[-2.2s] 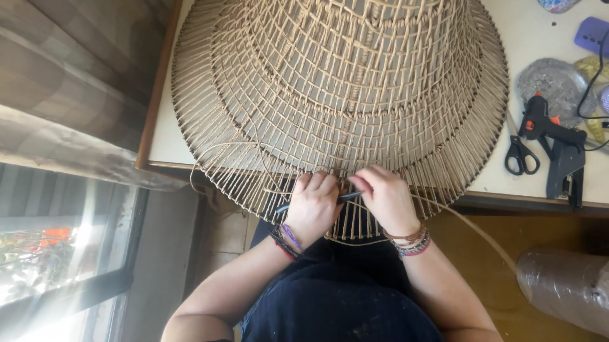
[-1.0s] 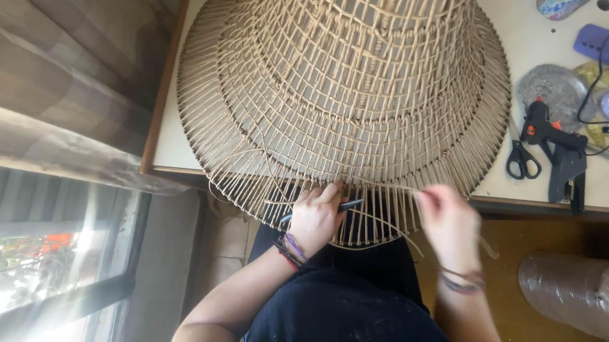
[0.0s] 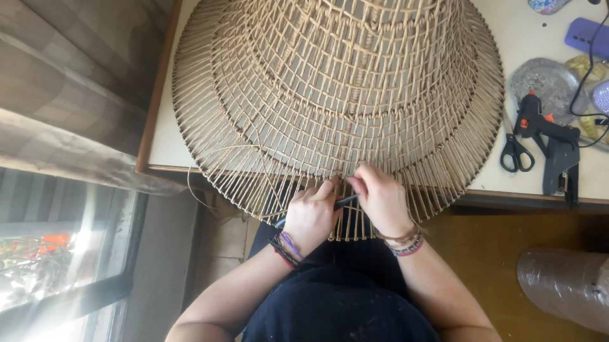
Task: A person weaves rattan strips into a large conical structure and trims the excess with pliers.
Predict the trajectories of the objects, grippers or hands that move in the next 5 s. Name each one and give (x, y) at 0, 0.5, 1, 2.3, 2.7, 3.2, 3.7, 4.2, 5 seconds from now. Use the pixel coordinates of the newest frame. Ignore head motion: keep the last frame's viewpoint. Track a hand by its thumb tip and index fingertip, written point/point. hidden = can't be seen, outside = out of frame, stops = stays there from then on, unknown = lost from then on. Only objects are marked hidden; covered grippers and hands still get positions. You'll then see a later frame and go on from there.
thin rattan strip: (346, 179) (349, 175) (366, 178) (349, 176) (347, 177) (364, 178) (393, 183) (398, 189) (369, 181)
right hand: (349, 178)/(355, 181) (353, 177)/(362, 181) (377, 186)/(387, 190) (351, 178)/(360, 179) (350, 178)/(357, 180) (370, 186)/(381, 186) (412, 191)/(422, 195) (425, 201)/(430, 210) (387, 182)/(394, 202)

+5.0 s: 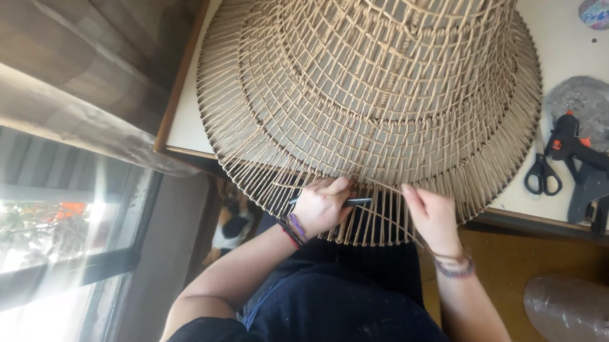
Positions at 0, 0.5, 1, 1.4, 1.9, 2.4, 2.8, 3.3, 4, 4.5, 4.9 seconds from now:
yellow and black pliers: (352, 202) (275, 182) (281, 183) (284, 185) (287, 189) (293, 180) (289, 174) (348, 230) (379, 233) (470, 219) (402, 213)
thin rattan strip: (385, 186) (364, 183) (359, 170) (363, 173) (381, 185) (384, 196) (382, 185) (386, 207) (466, 205) (417, 220) (375, 200)
left hand: (350, 203)/(344, 198) (287, 179)/(297, 183) (274, 151)/(275, 173) (275, 149)/(278, 173) (300, 185)/(293, 184) (307, 180)/(284, 149) (302, 173)/(285, 143) (370, 235)/(379, 205) (381, 202)/(390, 170) (346, 235)/(374, 219) (337, 199)/(354, 208)
right hand: (404, 190)/(408, 210) (379, 194)/(393, 205) (387, 190)/(403, 214) (390, 188)/(401, 213) (395, 195)/(402, 199) (401, 208)/(406, 220) (404, 194)/(403, 214) (385, 222)/(384, 219) (384, 266)/(390, 220) (458, 247)/(458, 246) (406, 236)/(397, 231)

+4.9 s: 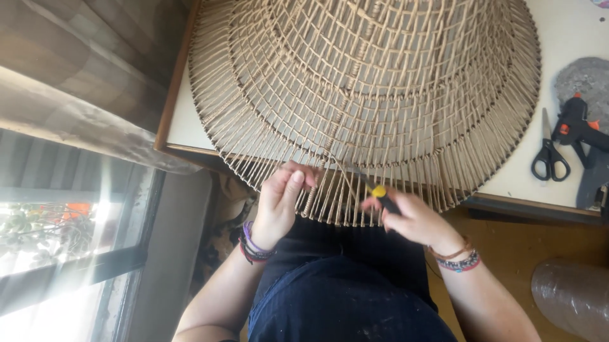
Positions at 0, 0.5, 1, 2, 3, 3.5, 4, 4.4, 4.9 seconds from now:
yellow and black pliers: (379, 193) (377, 198) (372, 194) (390, 194) (456, 216) (409, 193) (406, 186) stops
thin rattan strip: (343, 174) (347, 183) (345, 166) (359, 166) (399, 176) (377, 162) (377, 163) (378, 161) (378, 156)
left hand: (303, 174)/(322, 184) (336, 163)/(334, 159) (336, 156)/(336, 154) (354, 160)/(345, 159) (367, 167)/(376, 152) (366, 162)/(361, 167) (365, 161)/(358, 172) (369, 158)/(361, 171) (371, 153)/(361, 164)
right hand: (382, 216)/(374, 211) (384, 222)/(373, 221) (384, 215)/(363, 209) (403, 214)/(381, 213) (467, 233)/(466, 223) (423, 214)/(406, 215) (423, 205)/(403, 209) (418, 205)/(398, 211) (417, 208)/(398, 211)

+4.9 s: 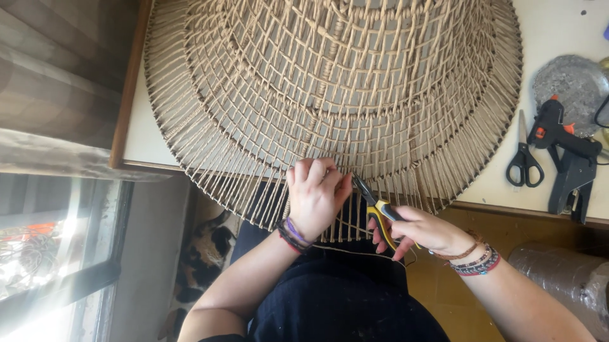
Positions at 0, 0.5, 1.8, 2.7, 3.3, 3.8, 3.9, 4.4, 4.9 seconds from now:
yellow and black pliers: (381, 209) (428, 202) (390, 225) (322, 210) (370, 222) (349, 212) (346, 205) (356, 197) (409, 199)
thin rattan strip: (352, 178) (376, 174) (331, 203) (257, 158) (324, 182) (314, 176) (314, 173) (319, 174) (348, 179)
left hand: (344, 176)/(334, 188) (348, 196)/(327, 161) (236, 151)/(207, 106) (284, 182)/(282, 187) (281, 181)/(274, 167) (309, 178)/(304, 183) (309, 177)/(303, 181) (315, 177)/(303, 180) (296, 185)/(286, 176)
right hand: (393, 233)/(374, 235) (441, 215)/(450, 213) (391, 242)/(389, 219) (326, 234)/(315, 234) (379, 236)/(385, 223) (359, 235)/(343, 232) (359, 228)/(341, 229) (371, 214)/(362, 221) (423, 201)/(428, 197)

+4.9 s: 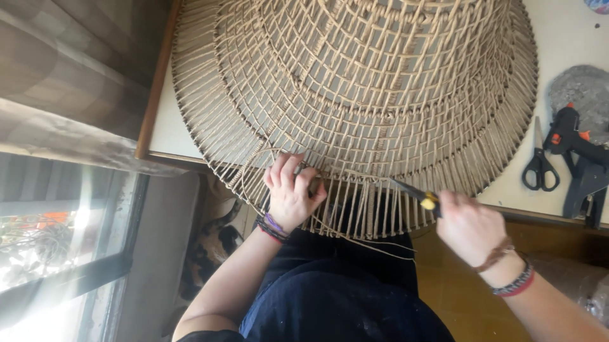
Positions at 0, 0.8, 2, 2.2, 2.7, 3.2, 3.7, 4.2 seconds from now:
yellow and black pliers: (425, 199) (381, 228) (330, 186) (331, 186) (359, 239) (344, 247) (262, 172) (165, 97)
thin rattan strip: (366, 178) (351, 192) (356, 176) (401, 185) (443, 175) (425, 174) (419, 171) (410, 167)
left hand: (319, 180)/(312, 171) (378, 231)/(396, 215) (334, 191)/(323, 184) (332, 188)/(322, 181) (377, 243)/(364, 241) (366, 243)/(370, 247) (272, 183)/(266, 157) (170, 97)/(154, 83)
right hand: (440, 201)/(444, 198) (385, 234)/(396, 217) (365, 180)/(388, 197) (433, 196)/(438, 215) (502, 210)/(479, 240) (462, 215)/(447, 239) (448, 217)/(436, 237) (428, 208)/(413, 227)

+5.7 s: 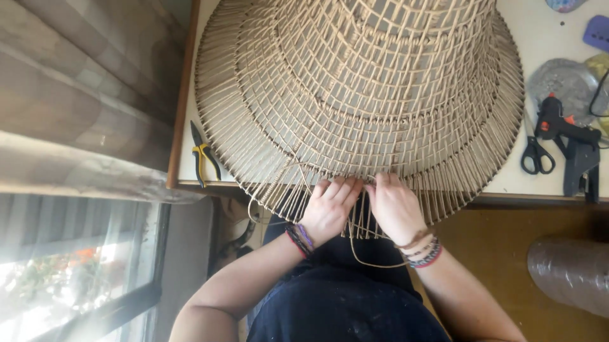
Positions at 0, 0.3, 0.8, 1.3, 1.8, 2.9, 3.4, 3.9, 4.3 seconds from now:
thin rattan strip: (367, 182) (386, 182) (367, 181) (361, 181) (393, 171) (408, 184) (383, 180) (373, 180) (444, 210)
right hand: (369, 185)/(377, 188) (397, 190)/(402, 194) (369, 182)/(376, 187) (364, 181)/(368, 185) (379, 185)/(395, 177) (432, 192)/(445, 197) (394, 185)/(402, 189) (379, 183)/(386, 191) (366, 180)/(373, 184)

